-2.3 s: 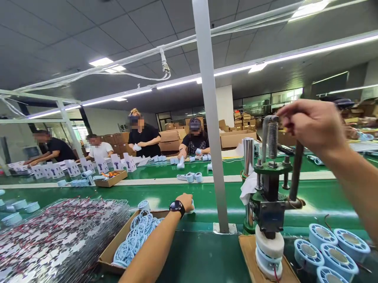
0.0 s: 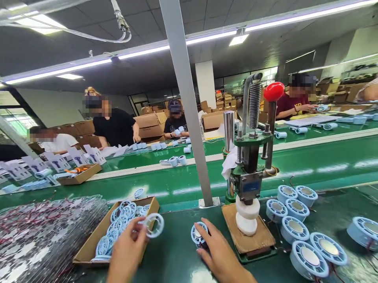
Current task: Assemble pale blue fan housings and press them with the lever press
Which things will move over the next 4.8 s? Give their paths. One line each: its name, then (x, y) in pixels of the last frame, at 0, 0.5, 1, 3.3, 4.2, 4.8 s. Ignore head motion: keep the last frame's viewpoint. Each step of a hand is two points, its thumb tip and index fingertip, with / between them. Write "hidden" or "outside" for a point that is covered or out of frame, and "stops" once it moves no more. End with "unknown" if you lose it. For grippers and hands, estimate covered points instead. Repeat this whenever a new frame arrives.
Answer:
pale blue fan housing with silver disc: (200, 233) (202, 238) (212, 256) (246, 235) (342, 241) outside
pale blue ring grille: (154, 225) (195, 266) (208, 259) hidden hidden hidden
pale blue fan housing: hidden hidden hidden (166, 190) (176, 228) (183, 215)
left hand: (148, 226)/(147, 221) (191, 277)/(196, 247) (207, 274)/(200, 236) (180, 180)/(177, 176) (175, 220)/(179, 213) (187, 218)/(185, 204)
right hand: (203, 251)/(194, 223) (207, 254)/(202, 219) (219, 276)/(217, 231) (280, 88)/(262, 88) unknown

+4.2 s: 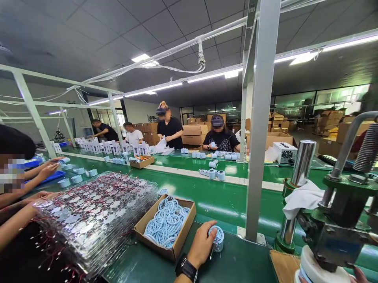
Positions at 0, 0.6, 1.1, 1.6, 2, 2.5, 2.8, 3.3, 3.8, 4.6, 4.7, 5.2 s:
pale blue fan housing: (216, 237) (224, 228) (233, 240) (230, 232) (235, 239) (217, 227) stops
left hand: (217, 229)/(219, 224) (229, 234)/(226, 217) (232, 236)/(235, 224) (229, 232)/(231, 222) (232, 234)/(234, 222) (218, 229)/(222, 218) (215, 223)/(219, 216) (215, 221)/(218, 215) (216, 222)/(219, 217) stops

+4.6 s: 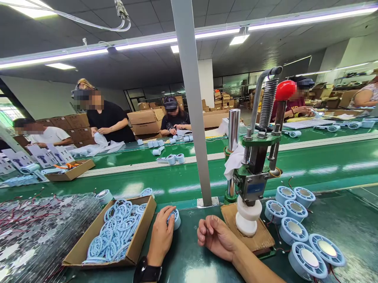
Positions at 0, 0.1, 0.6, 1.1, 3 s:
pale blue fan housing: (174, 219) (174, 218) (174, 219) (181, 224) hidden
left hand: (173, 214)/(177, 208) (173, 214)/(177, 208) (173, 214)/(177, 208) (189, 234)/(184, 213) unknown
right hand: (212, 217)/(213, 233) (210, 215)/(211, 233) (191, 248)/(198, 254) (196, 235)/(197, 240) (207, 206)/(203, 214)

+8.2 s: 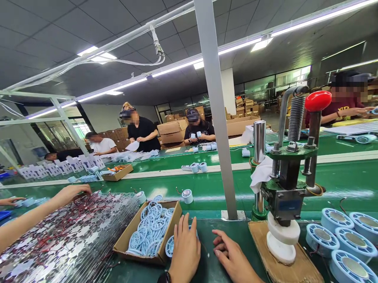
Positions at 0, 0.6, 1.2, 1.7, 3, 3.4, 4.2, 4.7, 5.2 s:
pale blue fan housing: (187, 197) (209, 207) (213, 212) (224, 252) (219, 250) (220, 259) (222, 262) stops
silver disc with wires: hidden hidden (228, 227) (226, 227) hidden (244, 258) (229, 249) stops
left hand: (188, 237)/(195, 218) (209, 203)/(206, 199) (207, 216)/(211, 206) (210, 255)/(210, 229) (221, 254)/(214, 229) (224, 266)/(217, 233) (228, 268)/(220, 235) stops
right hand: (217, 254)/(211, 234) (230, 228)/(227, 212) (234, 235)/(226, 214) (227, 232)/(221, 214) (259, 273)/(232, 244) (236, 243)/(236, 255) (235, 251)/(221, 247) (237, 255)/(219, 245) (232, 250)/(221, 244)

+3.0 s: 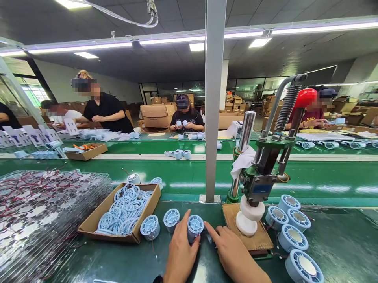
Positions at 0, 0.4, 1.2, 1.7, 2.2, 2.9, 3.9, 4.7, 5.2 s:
pale blue fan housing: (196, 227) (196, 233) stops
silver disc with wires: hidden (215, 235) (201, 229) (201, 229) (201, 228) (203, 226) (201, 231) (199, 231) (197, 231)
left hand: (194, 234)/(189, 212) (195, 243)/(192, 216) (198, 245)/(194, 217) stops
right hand: (224, 247)/(204, 224) (209, 223)/(207, 233) (207, 231)/(194, 228) (209, 233)/(193, 226) (204, 230)/(195, 225) (210, 233)/(195, 223) (209, 236)/(193, 229) (206, 236)/(191, 225) (204, 239)/(188, 221)

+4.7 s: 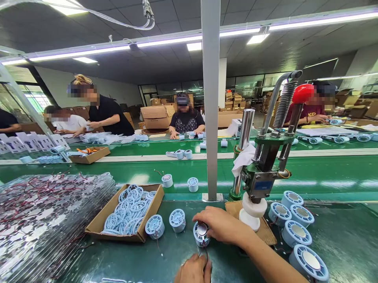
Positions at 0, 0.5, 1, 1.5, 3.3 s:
right hand: (210, 234)/(194, 224) (208, 237)/(191, 220) (207, 240)/(189, 223) stops

